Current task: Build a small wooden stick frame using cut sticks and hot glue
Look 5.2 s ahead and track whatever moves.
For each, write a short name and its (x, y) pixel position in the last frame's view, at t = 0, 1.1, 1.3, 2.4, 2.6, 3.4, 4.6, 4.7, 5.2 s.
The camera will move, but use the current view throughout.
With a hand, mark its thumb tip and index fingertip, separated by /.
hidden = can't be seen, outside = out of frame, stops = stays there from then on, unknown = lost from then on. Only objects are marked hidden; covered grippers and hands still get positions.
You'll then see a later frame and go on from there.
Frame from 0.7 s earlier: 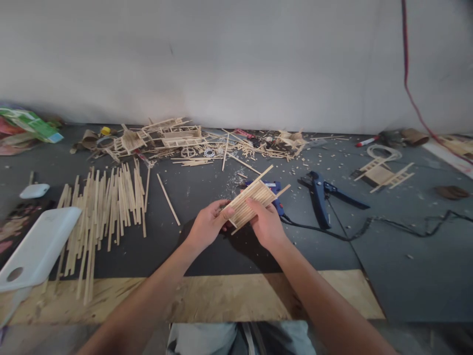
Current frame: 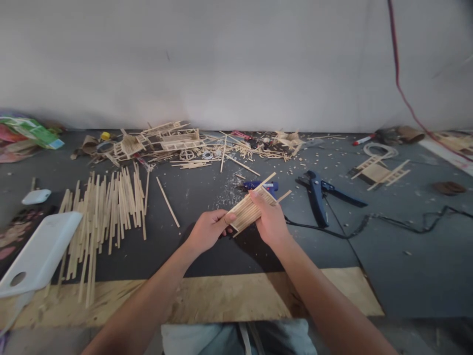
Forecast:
wooden stick frame panel: (251, 207) (244, 199) (240, 193) (231, 199) (232, 200) (229, 206) (223, 226) (223, 227) (219, 229)
long wooden stick: (168, 202) (168, 202) (168, 202) (168, 202) (168, 202) (168, 202) (168, 202) (169, 204) (148, 208)
left hand: (234, 215)/(235, 226) (229, 207)/(233, 214) (224, 204)/(231, 199) (227, 207)/(230, 201) (229, 208)/(232, 202) (208, 195)/(211, 194) (164, 195)/(159, 197) (170, 189)/(162, 189) (154, 198)/(152, 196)
right hand: (251, 192)/(251, 195) (245, 197)/(244, 192) (245, 198)/(247, 195) (240, 201)/(234, 197) (241, 200)/(236, 196) (238, 203)/(232, 200) (227, 220)/(224, 217) (227, 221)/(224, 218) (223, 225)/(219, 220)

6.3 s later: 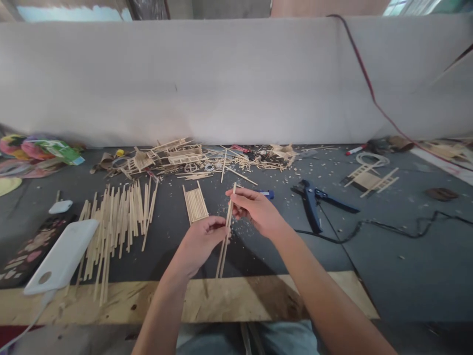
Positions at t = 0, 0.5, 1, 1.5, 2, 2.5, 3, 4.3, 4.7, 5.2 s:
long wooden stick: (228, 230) (240, 252) (242, 244) (242, 254) (253, 251) (241, 252) (266, 331) (238, 284) (212, 270) (201, 264)
long wooden stick: (225, 230) (237, 252) (239, 244) (239, 254) (250, 250) (241, 253) (262, 330) (236, 282) (210, 272) (200, 267)
left hand: (230, 229)/(235, 225) (243, 230)/(247, 230) (245, 223)/(248, 221) (244, 241)/(255, 255) (249, 258)/(252, 258) (213, 244)/(218, 239) (265, 285)/(271, 309) (243, 270)/(250, 282) (213, 252)/(220, 259) (204, 248)/(211, 256)
right hand: (234, 196)/(226, 195) (240, 218)/(233, 217) (242, 217)/(235, 219) (245, 224)/(237, 227) (265, 220)/(257, 224) (269, 253)/(268, 251) (261, 273)/(253, 270) (275, 238)/(269, 233) (216, 209)/(215, 207) (200, 197)/(199, 195)

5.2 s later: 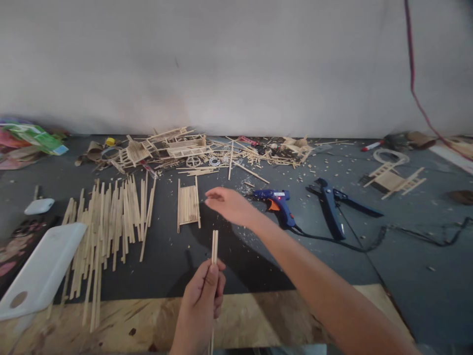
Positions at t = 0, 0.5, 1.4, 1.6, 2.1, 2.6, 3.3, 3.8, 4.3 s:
blue hand cutter: (328, 202) (337, 204) (339, 198) (358, 184) (313, 235) (306, 244) (303, 251) (310, 261) (300, 256)
long wooden stick: (214, 288) (235, 299) (233, 310) (238, 310) (270, 332) (269, 332) (269, 343) outside (241, 322)
long wooden stick: (212, 288) (232, 298) (230, 309) (235, 309) (266, 328) (264, 329) (265, 338) (267, 353) (237, 319)
left hand: (216, 264)/(223, 271) (242, 271)/(246, 278) (244, 279)/(246, 283) (248, 278)/(251, 284) (284, 313)/(286, 322) (280, 313)/(282, 333) (284, 329)/outside (288, 342)/outside (257, 306)/(259, 322)
right hand: (208, 199)/(206, 196) (337, 204)/(346, 193) (351, 207)/(351, 195) (360, 195)/(359, 192) (300, 259)/(294, 255) (291, 269)/(284, 265) (293, 281)/(285, 276) (300, 294)/(289, 287) (318, 288)/(305, 280)

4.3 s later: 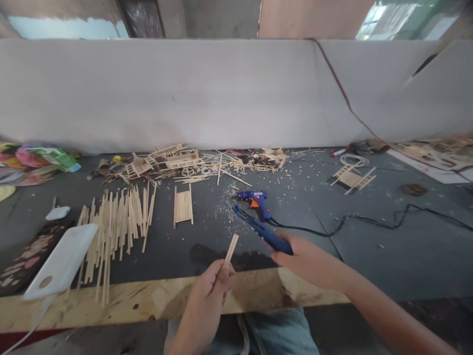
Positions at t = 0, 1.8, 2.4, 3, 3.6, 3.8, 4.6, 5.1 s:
blue hand cutter: (265, 233) (299, 196) (303, 196) (312, 192) (304, 211) (305, 217) (310, 225) (314, 225)
long wooden stick: (219, 279) (192, 256) (171, 228) (171, 228) (171, 228) (171, 231) (171, 223) (164, 224)
long wooden stick: (217, 278) (190, 255) (162, 227) (161, 234) (165, 239) (165, 239) hidden hidden
left hand: (229, 264)/(233, 281) (204, 231)/(207, 240) (167, 209)/(164, 213) (170, 223)/(168, 226) (174, 235)/(175, 222) (170, 237)/(172, 226) (175, 228)/(171, 222) (166, 222)/(170, 229)
right hand: (276, 253)/(269, 251) (301, 199)/(316, 203) (300, 203)/(316, 197) (306, 200)/(318, 198) (302, 224)/(307, 213) (302, 230)/(305, 216) (307, 240)/(309, 222) (311, 240)/(312, 222)

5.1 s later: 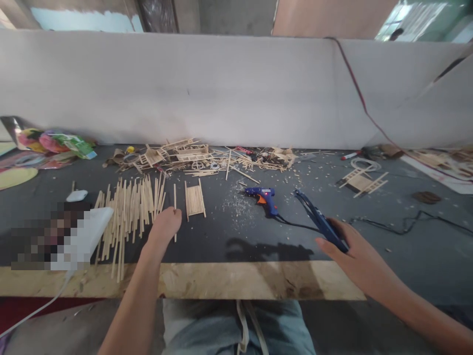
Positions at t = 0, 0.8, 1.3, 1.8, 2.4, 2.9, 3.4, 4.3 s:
blue hand cutter: (322, 223) (321, 227) (316, 228) (318, 229) (283, 240) (268, 238) (262, 236) (252, 239)
long wooden stick: (175, 212) hidden hidden (179, 220) (225, 222) (228, 228) (238, 222) (236, 226)
right hand: (319, 237)/(320, 220) (316, 241)/(319, 225) (313, 240)/(316, 227) (314, 242)/(317, 229) (287, 253)/(283, 252) (271, 249)/(267, 252) (265, 247)/(262, 255) (257, 249)/(262, 260)

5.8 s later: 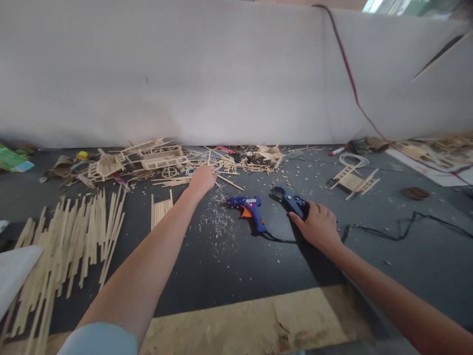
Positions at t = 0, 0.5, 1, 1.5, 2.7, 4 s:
blue hand cutter: (293, 205) (295, 203) (293, 203) (295, 205) (304, 228) (304, 228)
long wooden stick: hidden hidden hidden hidden (217, 282) (225, 300)
short cut wooden stick piece: hidden (216, 182) (215, 180) (214, 169) (228, 274) (231, 292)
left hand: (217, 173)/(217, 174) (220, 173)/(220, 174) (221, 173)/(219, 175) (218, 172)/(219, 177) (223, 277)/(230, 256) (237, 296)/(239, 316)
right hand: (293, 212)/(308, 202) (294, 212)/(304, 202) (295, 211)/(303, 203) (294, 212)/(303, 203) (234, 289)/(234, 299) (242, 291)/(231, 280)

